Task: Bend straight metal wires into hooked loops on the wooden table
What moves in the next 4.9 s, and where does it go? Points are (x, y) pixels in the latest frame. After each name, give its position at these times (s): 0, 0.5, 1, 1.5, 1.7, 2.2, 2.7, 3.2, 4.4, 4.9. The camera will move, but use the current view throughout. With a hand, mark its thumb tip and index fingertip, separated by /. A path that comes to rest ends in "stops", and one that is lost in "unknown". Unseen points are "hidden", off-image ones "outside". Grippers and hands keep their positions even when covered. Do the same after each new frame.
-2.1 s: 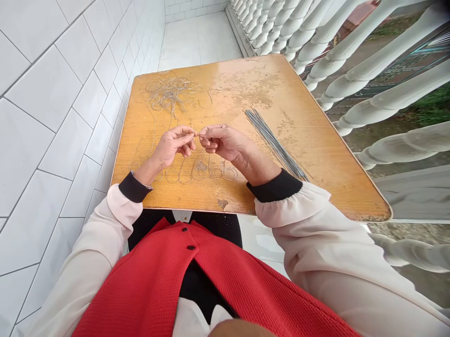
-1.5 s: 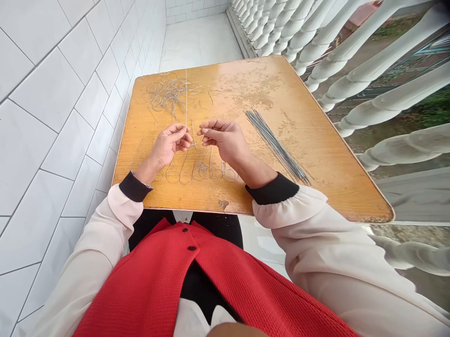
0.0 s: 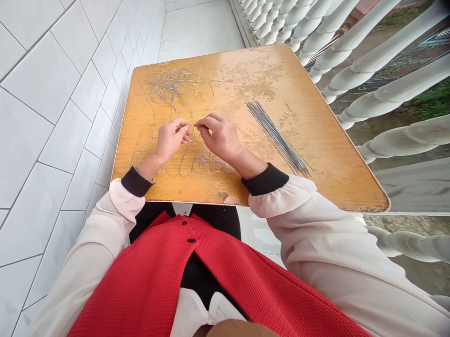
thin silver metal wire: (192, 109) (194, 109) (197, 110) (187, 111) (180, 109) (182, 110) (188, 106) (191, 111) (190, 109) (190, 115)
right hand: (197, 125)/(191, 129) (195, 128)/(188, 131) (194, 126)/(189, 131) (191, 123)/(195, 121) (192, 123)/(193, 129) (191, 125)/(194, 130) (197, 120)/(198, 125) stops

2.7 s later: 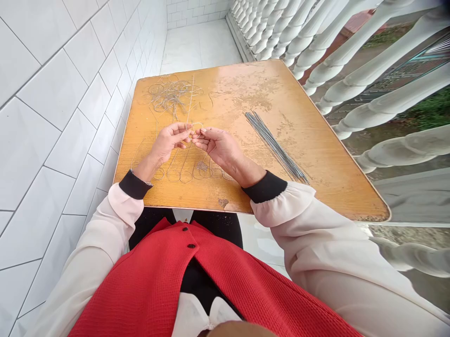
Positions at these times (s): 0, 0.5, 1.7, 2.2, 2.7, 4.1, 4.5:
thin silver metal wire: (188, 115) (191, 120) (190, 118) (191, 124) (195, 120) stops
left hand: (191, 131)/(191, 130) (193, 131)/(191, 134) (188, 126)/(187, 133) (187, 128)/(186, 136) (192, 133)/(189, 139) (190, 137)/(192, 134) (191, 138)/(193, 133)

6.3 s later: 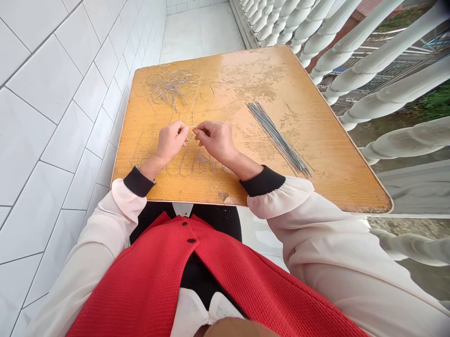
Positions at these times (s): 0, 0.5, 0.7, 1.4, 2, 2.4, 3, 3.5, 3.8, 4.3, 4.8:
thin silver metal wire: (191, 113) (194, 110) (195, 109) (196, 109) (193, 110) (189, 111) (185, 113) (185, 112) (183, 110) (180, 111) (184, 110)
left hand: (188, 128)/(185, 137) (190, 130)/(188, 136) (191, 130)/(189, 136) (190, 129)/(192, 134) (188, 130)/(187, 135) (190, 123)/(193, 130) (191, 127)/(192, 132) (192, 125)/(193, 132) (188, 123)/(191, 128) (188, 122)/(191, 128) (192, 119)/(194, 126)
right hand: (191, 130)/(195, 138) (190, 127)/(197, 134) (193, 129)/(196, 132) (192, 125)/(197, 131) (186, 132)/(193, 133) (195, 127)/(193, 131) (194, 129)/(193, 134) (193, 129)/(194, 131) (191, 127)/(193, 125) (197, 126)/(193, 133) (193, 130)/(191, 137)

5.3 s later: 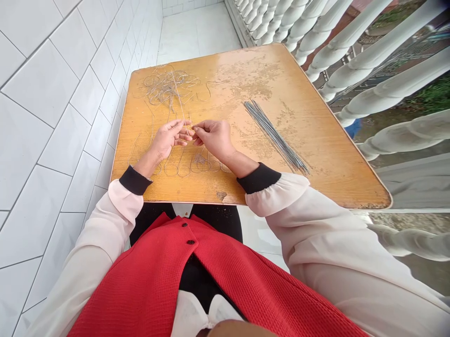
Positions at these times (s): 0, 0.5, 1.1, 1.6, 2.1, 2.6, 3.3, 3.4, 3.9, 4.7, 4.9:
thin silver metal wire: (182, 110) (187, 109) (191, 111) (194, 114) (195, 114) (194, 111) (188, 112) (189, 111) (183, 112) (177, 112) (177, 113)
left hand: (187, 116)/(190, 124) (187, 122)/(183, 127) (187, 127)/(184, 133) (188, 129)/(187, 134) (189, 130)/(187, 133) (188, 128)/(187, 131) (187, 128)/(186, 127) (187, 127)/(185, 128) (185, 129)/(185, 131) (183, 124)/(182, 127) (184, 124)/(182, 127)
right hand: (193, 129)/(191, 134) (188, 125)/(190, 134) (187, 128)/(191, 136) (189, 131)/(188, 134) (196, 132)/(187, 133) (193, 131)/(188, 126) (190, 129)/(188, 131) (190, 129)/(188, 131) (193, 131)/(184, 132) (190, 127)/(186, 122) (182, 140)/(183, 124)

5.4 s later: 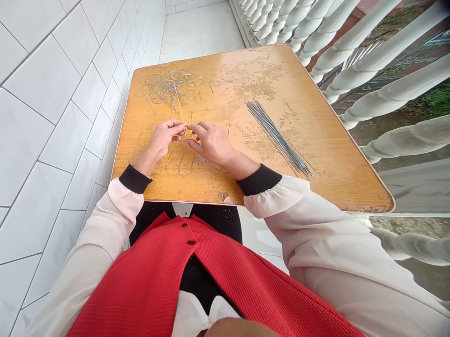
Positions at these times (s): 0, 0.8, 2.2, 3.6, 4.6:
thin silver metal wire: (181, 112) (184, 113) (188, 112) (212, 145) (223, 141)
left hand: (186, 125)/(184, 128) (189, 124)/(186, 127) (189, 125)/(188, 132) (183, 116)/(185, 124) (185, 119)/(186, 126)
right hand: (186, 141)/(186, 129) (187, 140)/(183, 133) (187, 129)/(193, 134) (211, 132)/(208, 132) (226, 119)/(215, 118)

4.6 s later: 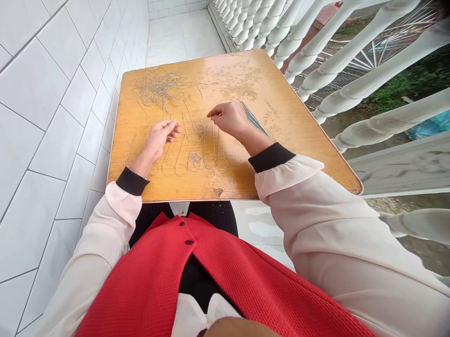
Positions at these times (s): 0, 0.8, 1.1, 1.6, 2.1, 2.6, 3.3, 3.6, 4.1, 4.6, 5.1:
thin silver metal wire: (214, 140) (214, 146) (213, 148) (213, 148) (213, 149) (214, 151) stops
left hand: (177, 120)/(179, 127) (193, 128)/(196, 130) (196, 124)/(198, 130) (191, 126)/(194, 131) (194, 131)/(197, 133) (195, 132)/(198, 134) (182, 125)/(187, 127) (185, 128)/(186, 131) (188, 123)/(190, 126) (191, 132)/(193, 134) (190, 133)/(192, 133)
right hand: (215, 119)/(205, 119) (205, 125)/(200, 125) (203, 123)/(201, 124) (203, 123)/(202, 125) (205, 124)/(204, 126) (206, 127)/(206, 128) (201, 122)/(197, 124) (203, 124)/(198, 125) stops

